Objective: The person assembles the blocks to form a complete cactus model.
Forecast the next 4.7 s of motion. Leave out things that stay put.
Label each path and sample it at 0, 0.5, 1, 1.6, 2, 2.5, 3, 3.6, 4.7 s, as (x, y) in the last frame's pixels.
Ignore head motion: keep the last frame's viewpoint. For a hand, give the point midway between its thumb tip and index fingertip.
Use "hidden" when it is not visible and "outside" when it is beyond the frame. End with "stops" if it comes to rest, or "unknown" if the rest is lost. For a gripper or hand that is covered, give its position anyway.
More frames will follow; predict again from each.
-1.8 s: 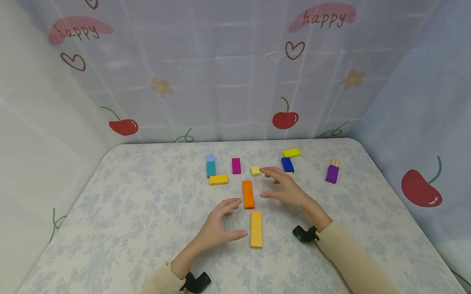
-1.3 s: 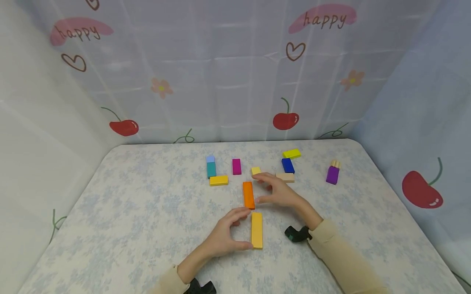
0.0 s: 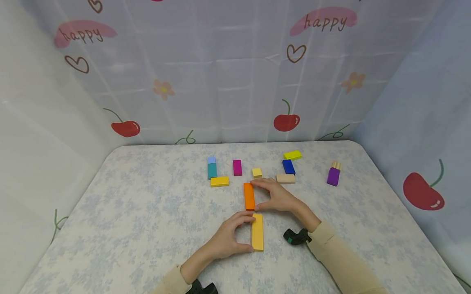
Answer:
long orange block: (249, 196) (249, 196) (251, 199) (253, 203) stops
left hand: (258, 233) (257, 238) (257, 241) (257, 240) (257, 239) (257, 240) (257, 240) (257, 239) (256, 221)

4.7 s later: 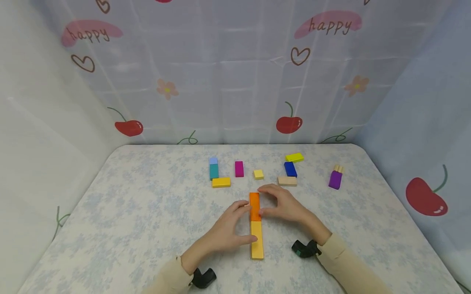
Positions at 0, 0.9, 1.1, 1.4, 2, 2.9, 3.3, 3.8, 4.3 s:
small pale yellow square block: (258, 174) (258, 174) (258, 174) (258, 174) (258, 174) (258, 174) (256, 179) (253, 185) (253, 186)
right hand: (260, 201) (267, 189) (268, 184) (266, 170) (262, 171) (262, 173) (260, 179) (258, 184) (257, 187)

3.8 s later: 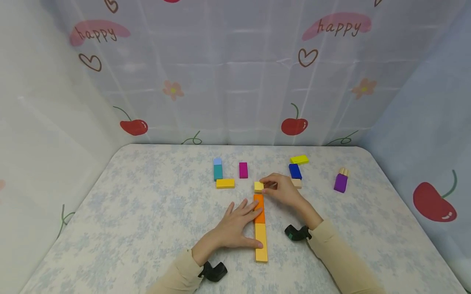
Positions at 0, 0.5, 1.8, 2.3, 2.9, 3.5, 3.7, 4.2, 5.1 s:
right hand: (262, 186) (262, 188) (262, 188) (261, 188) (262, 187) (281, 177) (293, 175) (300, 179) (300, 183)

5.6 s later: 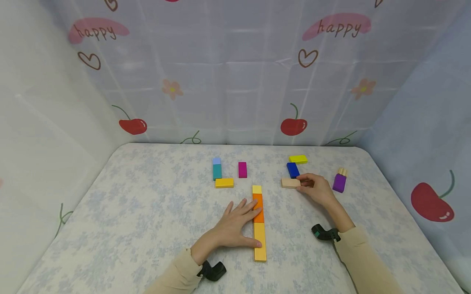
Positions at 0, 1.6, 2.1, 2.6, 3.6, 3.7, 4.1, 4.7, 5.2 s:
natural wood block: (291, 183) (275, 197) (273, 200) stops
right hand: (299, 183) (284, 196) (281, 200) (280, 201) (290, 188) (293, 183) (299, 169) stops

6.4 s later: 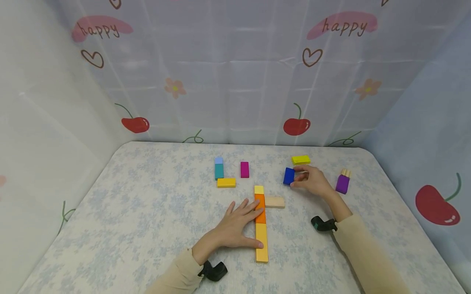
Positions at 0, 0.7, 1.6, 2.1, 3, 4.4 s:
dark blue block: (289, 176) (282, 185) (281, 189) stops
right hand: (294, 176) (288, 186) (286, 189) (286, 190) (289, 186) (305, 159)

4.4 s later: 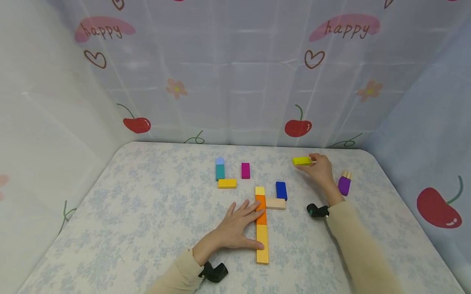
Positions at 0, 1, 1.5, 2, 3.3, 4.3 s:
lemon yellow block: (302, 161) (302, 161) (302, 161) (297, 161) (281, 173) (280, 174)
right hand: (306, 160) (305, 162) (306, 162) (302, 161) (285, 173) (284, 175)

